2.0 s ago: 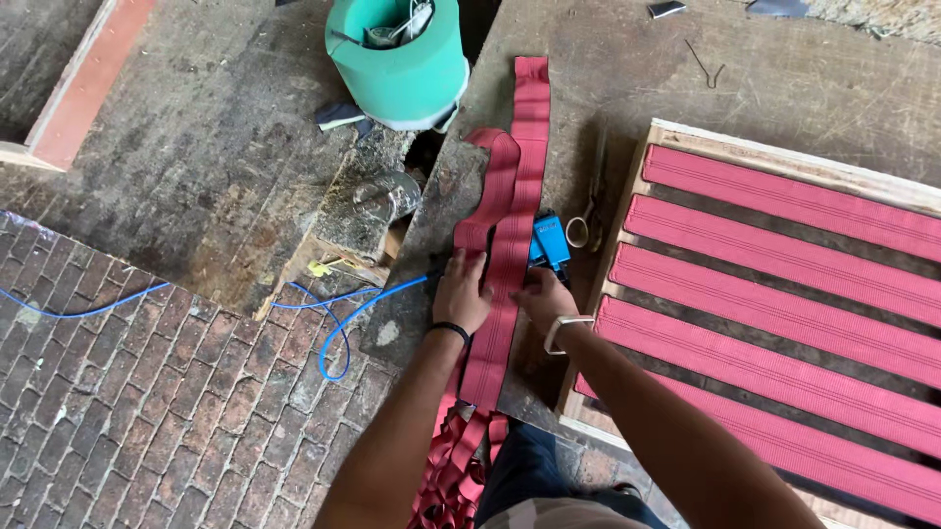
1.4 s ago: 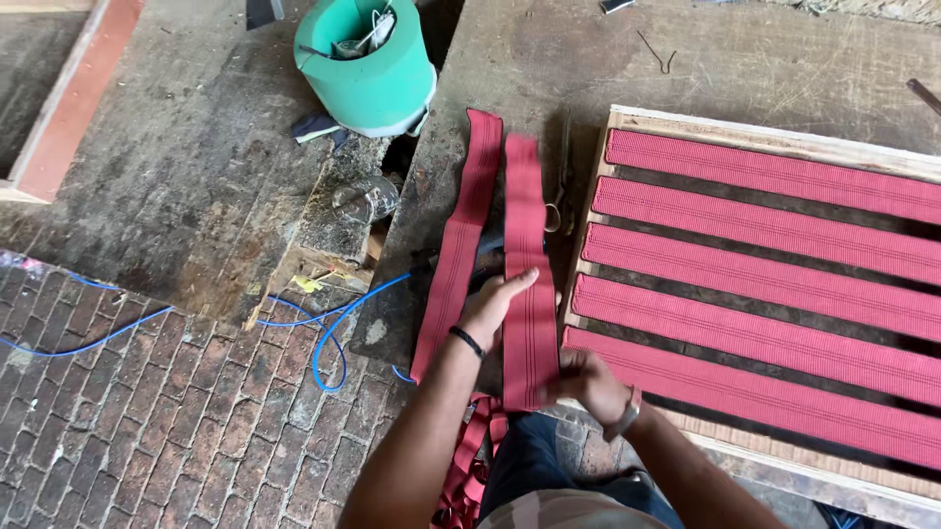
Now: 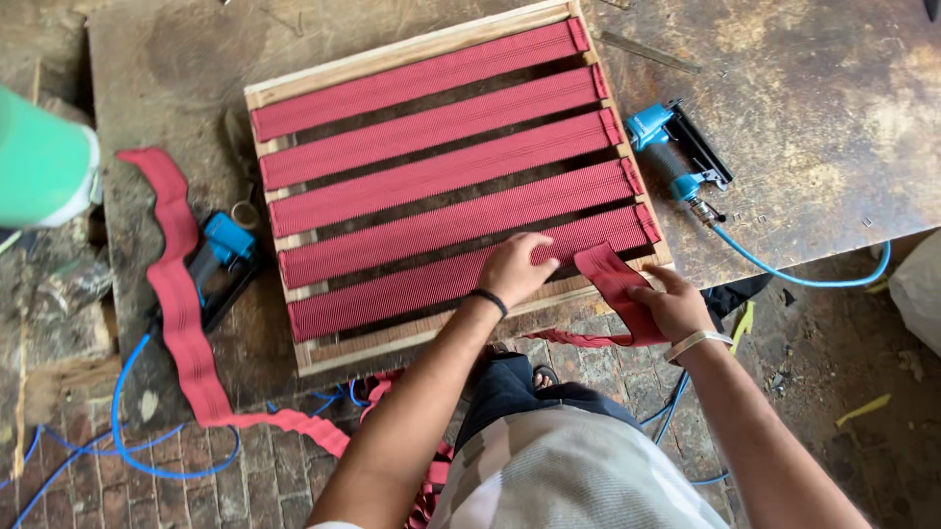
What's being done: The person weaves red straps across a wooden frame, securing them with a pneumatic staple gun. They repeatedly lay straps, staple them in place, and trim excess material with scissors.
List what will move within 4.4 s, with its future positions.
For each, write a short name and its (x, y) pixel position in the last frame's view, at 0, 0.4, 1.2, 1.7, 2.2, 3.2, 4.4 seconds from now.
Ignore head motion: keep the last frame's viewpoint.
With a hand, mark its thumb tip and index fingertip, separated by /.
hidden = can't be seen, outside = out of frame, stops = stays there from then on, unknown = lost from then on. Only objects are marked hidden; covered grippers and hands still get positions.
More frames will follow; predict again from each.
red webbing strap: (623, 291) (636, 296) (633, 273) (594, 161) (593, 192) (579, 200) (563, 159)
left hand: (555, 262)/(549, 243) (599, 271)/(581, 224) (600, 226)/(581, 233) (595, 86)/(601, 86) (541, 126)/(548, 123) (539, 146)/(552, 145) outside
right hand: (632, 288)/(641, 269) (650, 285)/(641, 273) (637, 263)/(653, 245) (607, 131)/(602, 129) (584, 148)/(593, 162) (576, 146)/(595, 153) (544, 22)/(556, 41)

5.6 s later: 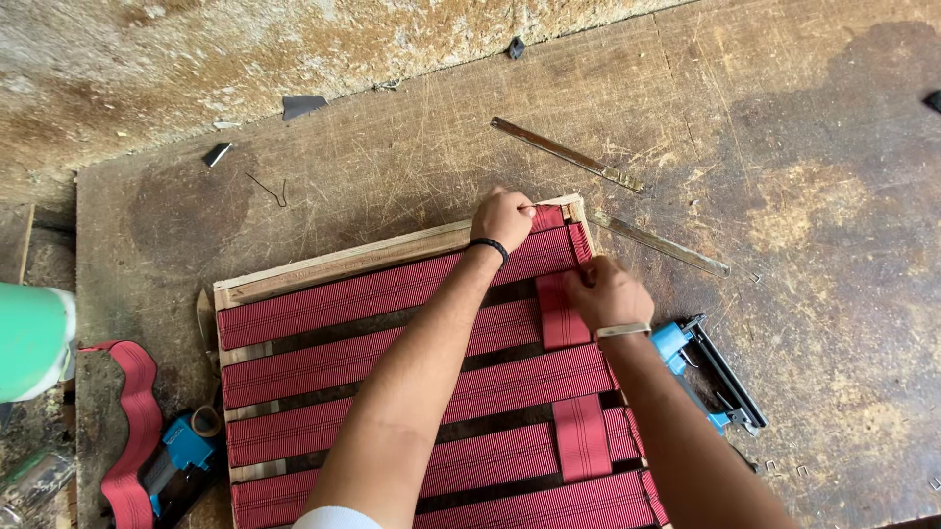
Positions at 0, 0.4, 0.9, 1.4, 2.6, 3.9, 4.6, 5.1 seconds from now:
blue pneumatic staple gun: (698, 367) (698, 367) (698, 367) (667, 367) (596, 219) (565, 230) (650, 260) (712, 392)
left hand: (525, 207)/(530, 211) (529, 196)/(528, 193) (530, 215)/(529, 204) (531, 205)/(527, 205) (542, 208)/(534, 205) (500, 243)/(487, 206) (495, 248)/(492, 211) (533, 389)/(509, 335)
right hand: (569, 278)/(586, 275) (556, 202)/(554, 193) (549, 211)/(546, 200) (660, 345)/(664, 334) (575, 241)/(586, 242) (556, 257)/(567, 266) (620, 281)/(636, 274) (692, 430)/(702, 395)

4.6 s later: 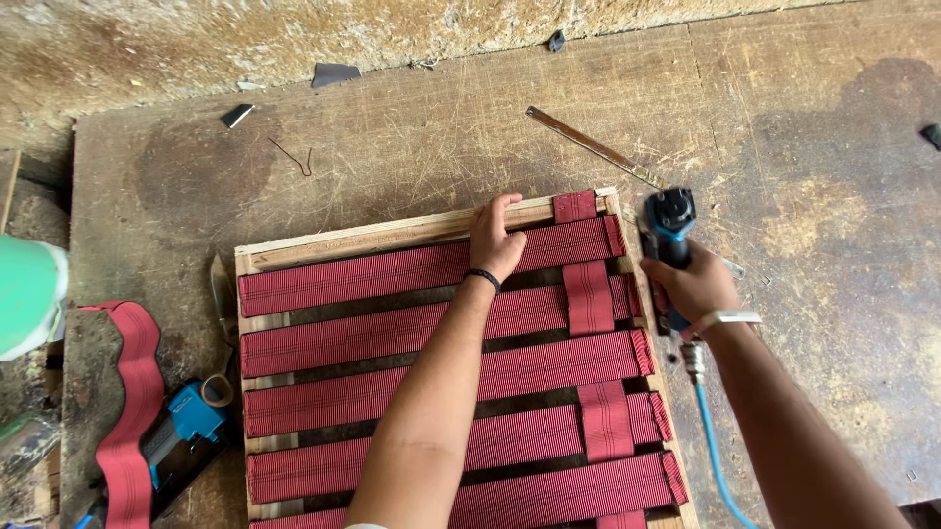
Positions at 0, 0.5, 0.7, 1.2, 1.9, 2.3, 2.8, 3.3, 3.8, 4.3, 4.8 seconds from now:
red webbing strap: (591, 316) (591, 316) (591, 316) (618, 476) outside (594, 463) (579, 457) outside outside (575, 467) (587, 509)
blue pneumatic staple gun: (670, 250) (724, 385) (735, 434) stops
left hand: (516, 235)/(514, 198) (553, 374)/(531, 321) (564, 430)/(540, 376) outside (607, 504)/(627, 497) (611, 476)/(608, 473) (609, 504)/(616, 522) outside outside outside outside/(569, 517)
right hand: (645, 268)/(657, 262) (701, 415)/(711, 381) (708, 515)/(712, 508) outside outside outside outside/(623, 501) outside/(622, 518) outside/(625, 523) outside/(627, 523) outside/(582, 438)

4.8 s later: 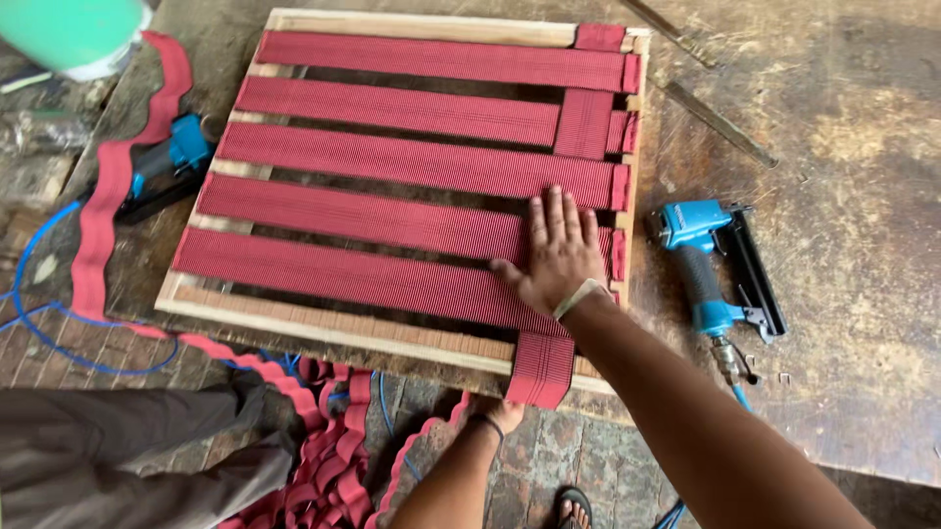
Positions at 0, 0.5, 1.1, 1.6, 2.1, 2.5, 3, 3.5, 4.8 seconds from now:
red webbing strap: (544, 353) (551, 348) (544, 355) (526, 362) (525, 373) (523, 365) (538, 331) (556, 331) (572, 367)
blue pneumatic staple gun: (712, 267) (712, 267) (712, 267) (712, 267) (712, 267) (712, 267) (712, 267) (712, 267) (631, 490)
left hand: (525, 385)/(526, 357) (537, 375)/(546, 357) (548, 414)/(556, 405) (531, 468)/(529, 482) (544, 521)/outside (540, 520)/outside (538, 419)/(534, 440) (553, 403)/(553, 375) (560, 410)/(563, 384)
right hand: (497, 261)/(541, 191) (630, 302)/(655, 273) (546, 399)/(553, 318) (546, 398)/(557, 287) (560, 377)/(552, 265) (544, 357)/(541, 256) (555, 366)/(556, 269) (507, 334)/(549, 266) (603, 506)/(612, 523)

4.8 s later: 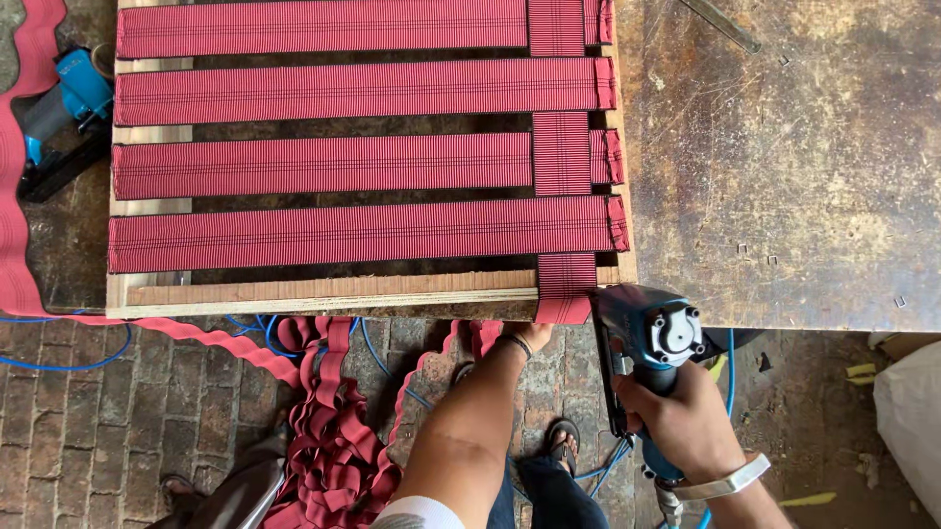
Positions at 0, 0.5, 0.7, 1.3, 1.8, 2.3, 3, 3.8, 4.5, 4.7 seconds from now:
red webbing strap: (566, 264) (571, 264) (576, 260) (583, 260) (586, 254) (546, 238) (469, 242) (458, 173) stops
blue pneumatic staple gun: (647, 367) (615, 368) (607, 366) (645, 340) (603, 331) (598, 308) (468, 118) (419, 129) stops
large metal scissors: hidden hidden hidden hidden hidden hidden hidden (14, 124) (46, 82) outside
left hand: (555, 306)/(555, 282) (559, 309)/(559, 290) (561, 309)/(562, 294) (567, 312)/(566, 305) (572, 313)/(571, 313) (506, 351)/(499, 339) (416, 407)/(413, 399) (119, 225)/(102, 216) (56, 112)/(56, 107) outside
right hand: (622, 385)/(630, 397) (588, 388)/(586, 369) (578, 383)/(582, 383) (617, 358)/(615, 344) (583, 352)/(591, 361) (584, 331)/(595, 333) (479, 154)/(458, 103) (339, 248)/(342, 182) (332, 253)/(326, 181) (340, 245)/(340, 173)

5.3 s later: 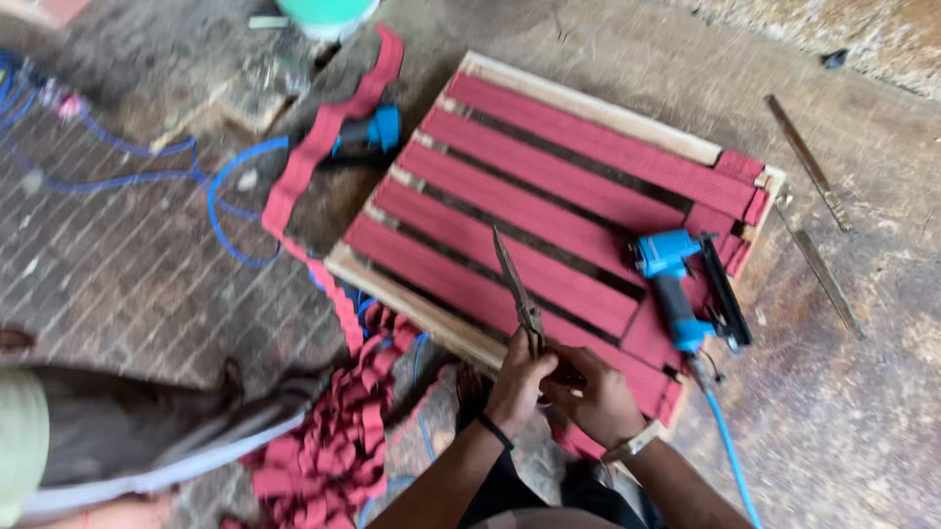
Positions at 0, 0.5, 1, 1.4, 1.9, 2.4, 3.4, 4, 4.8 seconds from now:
red webbing strap: (650, 335) (563, 416) (568, 409) (560, 403) (562, 402) (583, 409) (596, 434) (584, 444) (623, 366)
blue pneumatic staple gun: (685, 287) (685, 287) (685, 287) (685, 287) (685, 287) (685, 287) (672, 314) outside (572, 514)
large metal scissors: (523, 306) (649, 468) (648, 472) (619, 458) (607, 467) (732, 372) (759, 408) stops
left hand: (549, 358)/(549, 334) (569, 471)/(525, 437) (563, 450)/(555, 443) (557, 443)/(548, 444) (550, 444)/(543, 442) (551, 456)/(535, 431) (580, 439)/(564, 430) (574, 445)/(558, 435) (474, 410)/(468, 405)
right hand: (552, 389)/(553, 348) (683, 527)/outside (691, 523)/(687, 516) (658, 504)/(662, 494) (627, 498)/(637, 495) (708, 415)/(704, 414) (653, 345)/(694, 306) outside (563, 510)/(568, 505)

